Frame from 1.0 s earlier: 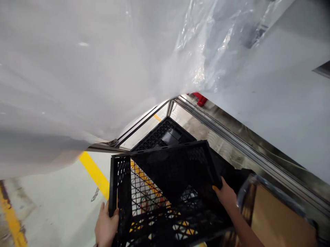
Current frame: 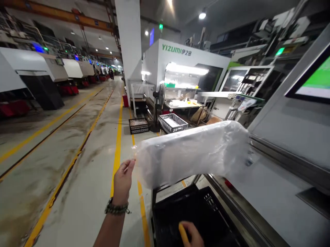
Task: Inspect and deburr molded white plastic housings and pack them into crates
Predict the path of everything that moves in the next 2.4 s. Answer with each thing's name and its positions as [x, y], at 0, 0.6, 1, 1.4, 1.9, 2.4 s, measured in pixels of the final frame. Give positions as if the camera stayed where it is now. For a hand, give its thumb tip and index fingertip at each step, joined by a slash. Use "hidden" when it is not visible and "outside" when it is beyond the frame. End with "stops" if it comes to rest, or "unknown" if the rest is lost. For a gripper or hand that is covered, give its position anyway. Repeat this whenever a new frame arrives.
clear plastic liner bag: [188, 156] [152, 157] [150, 159] [148, 157] [151, 151] [143, 162]
yellow deburring knife: hidden [133, 194] [135, 200] [138, 196] [128, 166] [177, 160]
left hand: [135, 161]/[131, 160] [128, 160]/[135, 162] [133, 155]/[138, 154] [122, 158]/[130, 155] [135, 155]/[133, 160] [118, 153]/[122, 159]

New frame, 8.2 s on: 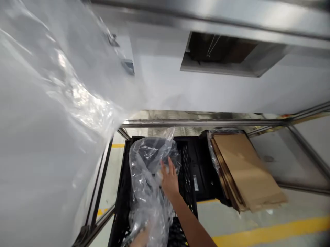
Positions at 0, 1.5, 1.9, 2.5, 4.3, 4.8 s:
clear plastic liner bag: [151, 185] [166, 175] [155, 164] [158, 169] [158, 188] [158, 183]
yellow deburring knife: hidden [214, 169] [205, 174] [193, 181] [167, 213] [165, 177]
right hand: [164, 180]/[160, 164] [207, 166]/[205, 163] unknown

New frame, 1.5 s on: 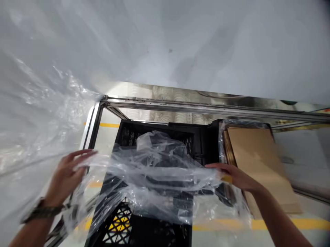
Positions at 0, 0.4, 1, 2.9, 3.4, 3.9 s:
clear plastic liner bag: [157, 178] [149, 155] [151, 163] [151, 180] [151, 176] [153, 173]
yellow deburring knife: [226, 178] [211, 182] [192, 186] [157, 208] [160, 170] [164, 153]
left hand: [93, 166]/[100, 160] [121, 107]/[120, 107] [105, 160]/[105, 159] unknown

